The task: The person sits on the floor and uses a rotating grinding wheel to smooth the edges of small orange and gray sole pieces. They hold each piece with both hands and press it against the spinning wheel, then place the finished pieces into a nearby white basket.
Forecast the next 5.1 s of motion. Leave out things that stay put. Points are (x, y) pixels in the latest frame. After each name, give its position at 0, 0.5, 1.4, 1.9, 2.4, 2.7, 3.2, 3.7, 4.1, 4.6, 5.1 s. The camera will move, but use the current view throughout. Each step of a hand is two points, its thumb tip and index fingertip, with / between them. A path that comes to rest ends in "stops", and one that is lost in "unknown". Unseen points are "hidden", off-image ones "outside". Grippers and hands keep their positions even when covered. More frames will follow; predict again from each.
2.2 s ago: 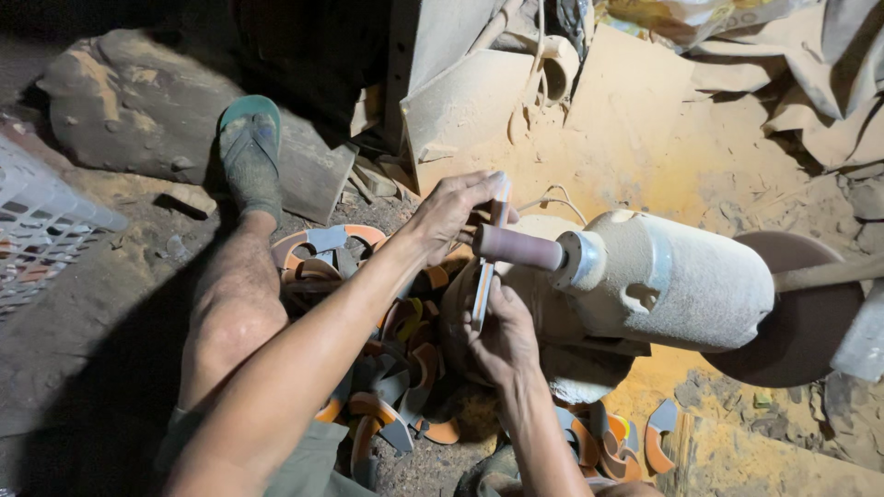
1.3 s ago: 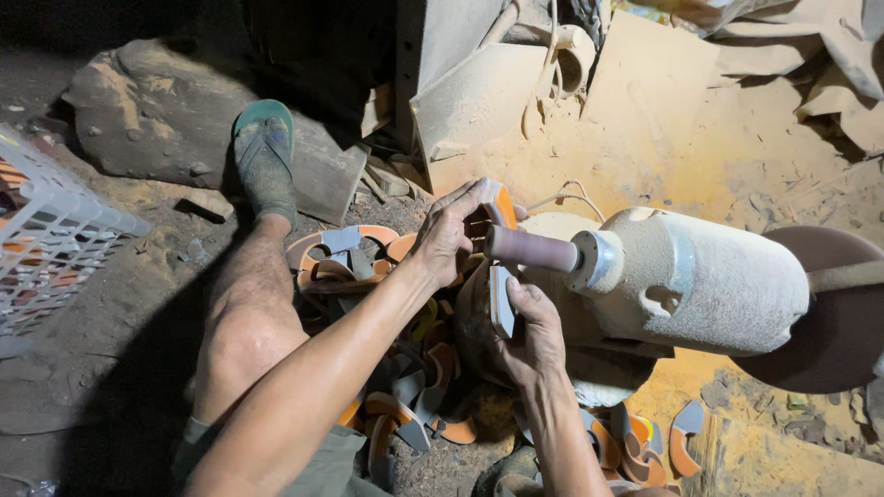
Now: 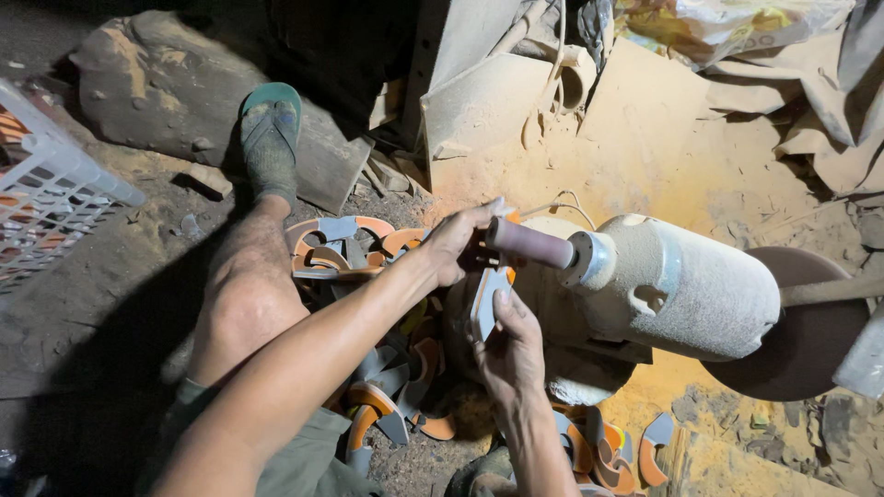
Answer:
curved orange and gray sole piece: (492, 286) (492, 279) (484, 292) (487, 293) (484, 277) (506, 264) (534, 216) (534, 216) (534, 218) (508, 215) (512, 218)
left hand: (497, 199)/(516, 217) (506, 187)/(518, 203) (487, 264)/(501, 265) (498, 243)/(515, 237) (484, 243)/(499, 231) (486, 255)/(497, 250) (507, 238)/(516, 230) (506, 235)/(515, 227) (502, 236)/(510, 238) (501, 249)/(513, 245) (503, 242)/(511, 247)
right hand: (504, 292)/(489, 285) (504, 285)/(486, 282) (495, 288)/(462, 308) (502, 282)/(475, 299) (478, 303)/(459, 317) (475, 282)/(477, 286) (479, 267)/(475, 283) (479, 266)/(472, 281) (475, 274)/(472, 274) (495, 283)/(503, 298) (498, 273)/(500, 285)

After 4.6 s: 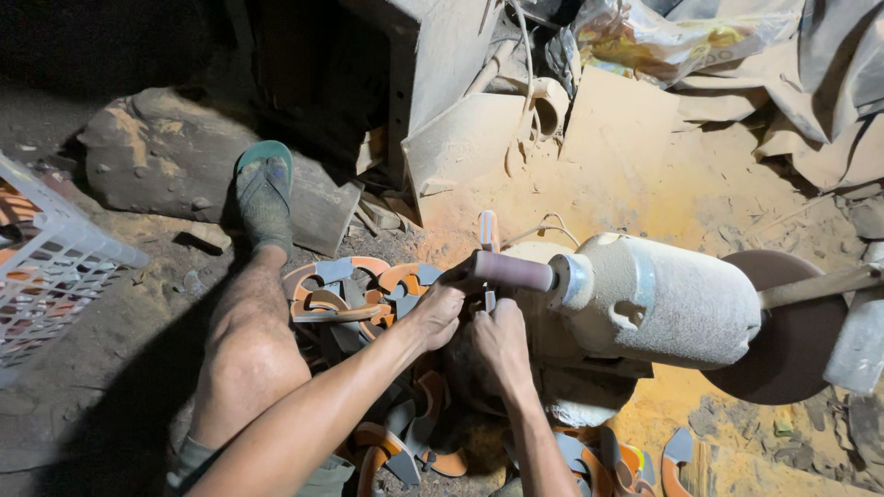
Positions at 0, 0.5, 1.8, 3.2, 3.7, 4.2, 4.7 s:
curved orange and gray sole piece: (488, 243) (493, 245) (498, 296) (496, 291) (487, 292) (489, 301) (487, 244)
left hand: (484, 277)/(495, 272) (485, 270)/(494, 274) (451, 264)/(454, 257) (493, 256)/(498, 247) (484, 268)/(495, 257) (477, 276)/(493, 262) (481, 247)/(484, 247)
right hand: (483, 310)/(493, 324) (485, 300)/(489, 311) (523, 328)/(512, 328) (473, 300)/(472, 317) (457, 306)/(462, 325) (459, 315)/(463, 334) (465, 297)/(470, 314)

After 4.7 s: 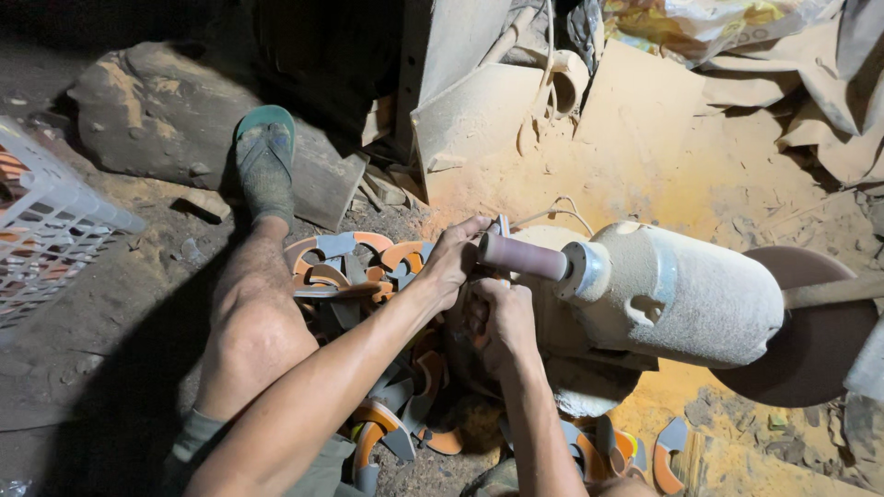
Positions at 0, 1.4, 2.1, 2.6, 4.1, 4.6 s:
curved orange and gray sole piece: (503, 231) (504, 285) (495, 300) (509, 230) (492, 289) (478, 330)
left hand: (495, 234)/(498, 233) (501, 244)/(513, 239) (491, 280)/(505, 275) (492, 227)/(513, 230) (495, 244)/(502, 236) (488, 286)/(494, 275)
right hand: (478, 285)/(483, 303) (475, 295)/(480, 315) (468, 329)/(471, 349) (485, 285)/(490, 307) (477, 287)/(477, 304) (488, 321)/(480, 328)

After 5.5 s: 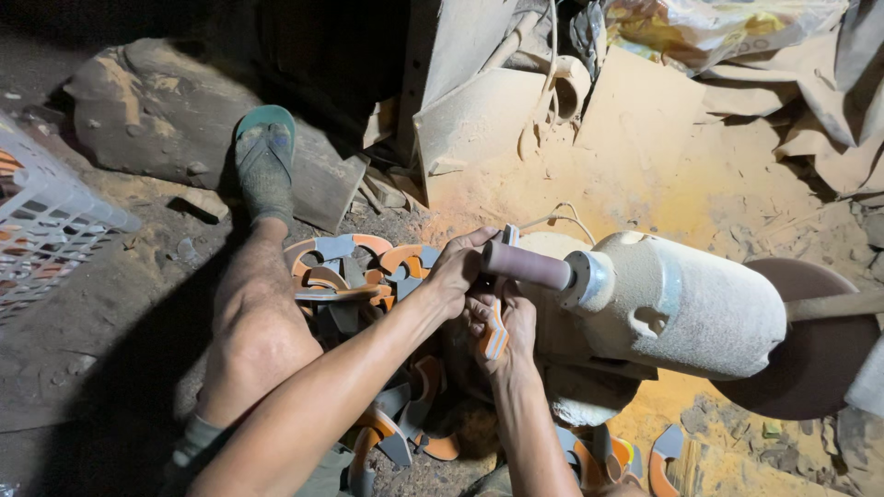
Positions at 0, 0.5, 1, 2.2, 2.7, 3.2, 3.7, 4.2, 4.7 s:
curved orange and gray sole piece: (496, 312) (490, 321) (485, 328) (502, 309) (501, 329) (506, 346) (495, 324) (497, 306) (485, 329)
left hand: (500, 243)/(509, 241) (498, 250)/(508, 255) (493, 277)/(507, 270) (502, 240)/(511, 256) (501, 265)/(508, 285) (503, 294)/(520, 292) (495, 265)/(508, 256) (502, 237)/(508, 233) (497, 283)/(504, 275)
right hand: (509, 278)/(491, 289) (503, 290)/(489, 310) (503, 296)/(482, 328) (516, 286)/(505, 290) (522, 294)/(506, 316) (525, 323)/(503, 323) (510, 287)/(485, 316) (503, 280)/(487, 287) (501, 310)/(474, 326)

